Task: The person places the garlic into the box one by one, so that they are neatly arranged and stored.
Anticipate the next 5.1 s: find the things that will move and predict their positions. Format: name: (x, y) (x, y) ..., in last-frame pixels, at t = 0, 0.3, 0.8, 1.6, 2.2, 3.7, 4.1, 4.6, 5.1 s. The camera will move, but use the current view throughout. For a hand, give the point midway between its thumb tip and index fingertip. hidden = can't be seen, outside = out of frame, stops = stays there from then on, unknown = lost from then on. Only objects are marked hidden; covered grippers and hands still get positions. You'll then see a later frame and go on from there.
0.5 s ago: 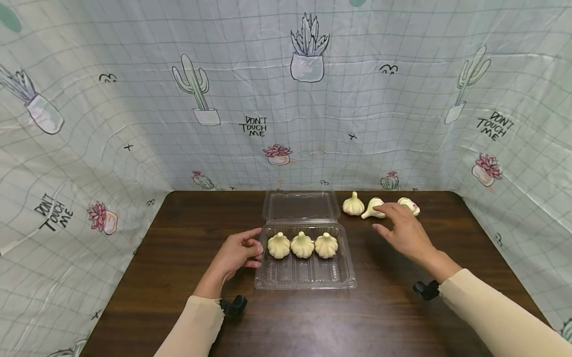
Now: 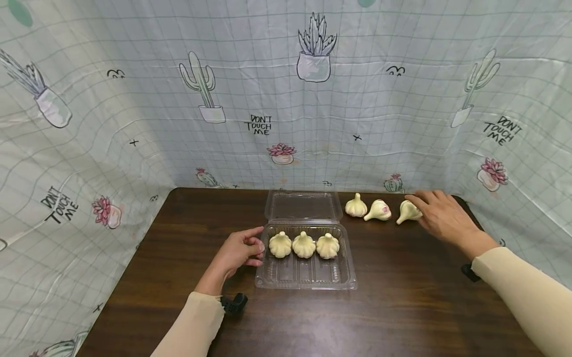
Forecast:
white garlic bulb: (409, 210) (408, 210) (406, 212) (412, 210) (416, 213) (387, 228) (373, 227) (347, 228) (317, 243)
right hand: (411, 206) (410, 207) (405, 206) (415, 207) (410, 212) (390, 221) (374, 220) (349, 221) (318, 236)

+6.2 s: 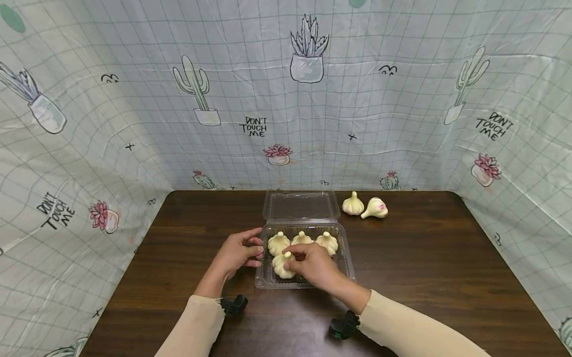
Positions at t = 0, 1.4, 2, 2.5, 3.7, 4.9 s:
right hand: (285, 258) (280, 264) (287, 259) (302, 245) (376, 201) (377, 208)

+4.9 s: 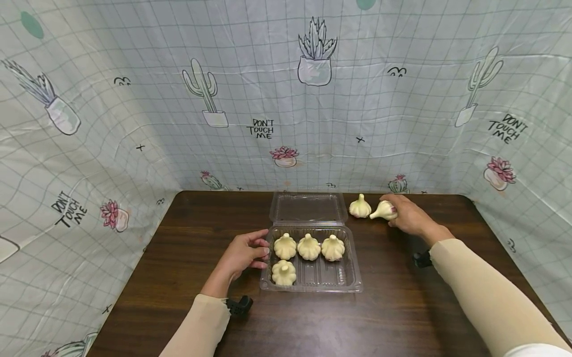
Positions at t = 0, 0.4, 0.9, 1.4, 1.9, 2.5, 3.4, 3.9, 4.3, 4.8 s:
white garlic bulb with a pink mark: (385, 210) (391, 209) (391, 210) (388, 208) (384, 207) (380, 208) (368, 218) (353, 228) (334, 243) (316, 264)
right hand: (385, 211) (393, 208) (384, 209) (385, 206) (384, 200) (382, 203) (373, 209) (358, 221) (338, 236) (317, 256)

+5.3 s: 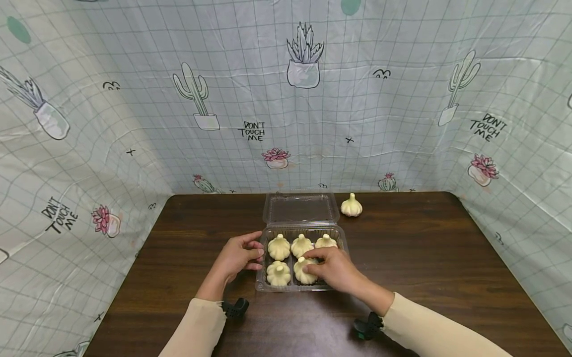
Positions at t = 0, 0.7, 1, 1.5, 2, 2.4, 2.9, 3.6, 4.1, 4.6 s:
right hand: (305, 262) (304, 263) (305, 262) (303, 266) (304, 266) (317, 253) (337, 223) (352, 204) (353, 201) (351, 199)

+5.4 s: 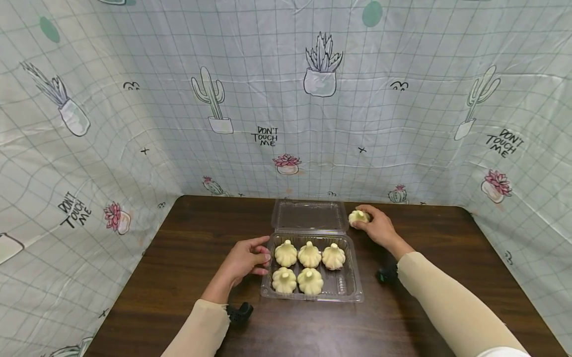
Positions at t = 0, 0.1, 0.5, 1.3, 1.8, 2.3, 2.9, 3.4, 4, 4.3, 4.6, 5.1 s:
white garlic bulb: (358, 218) (359, 218) (360, 218) (361, 229) (357, 238) (348, 252) (337, 270) (337, 278) (336, 283) stops
right hand: (355, 214) (356, 214) (360, 215) (365, 223) (362, 230) (350, 245) (340, 261) (339, 268) (337, 275) (341, 273) (353, 248) (353, 241)

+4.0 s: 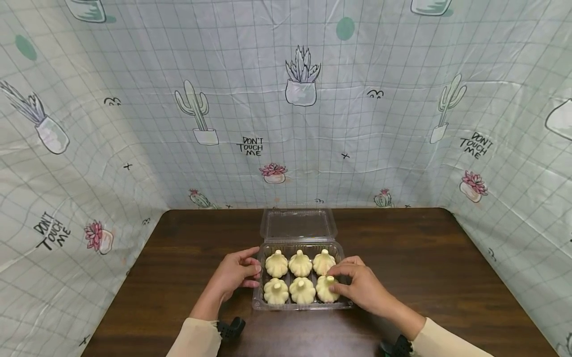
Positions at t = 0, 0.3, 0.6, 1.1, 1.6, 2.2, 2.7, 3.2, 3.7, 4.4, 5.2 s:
right hand: (328, 280) (331, 278) (342, 251) (342, 245) (340, 245) (341, 245) (340, 247) (341, 251) (342, 252) (341, 252) (348, 290)

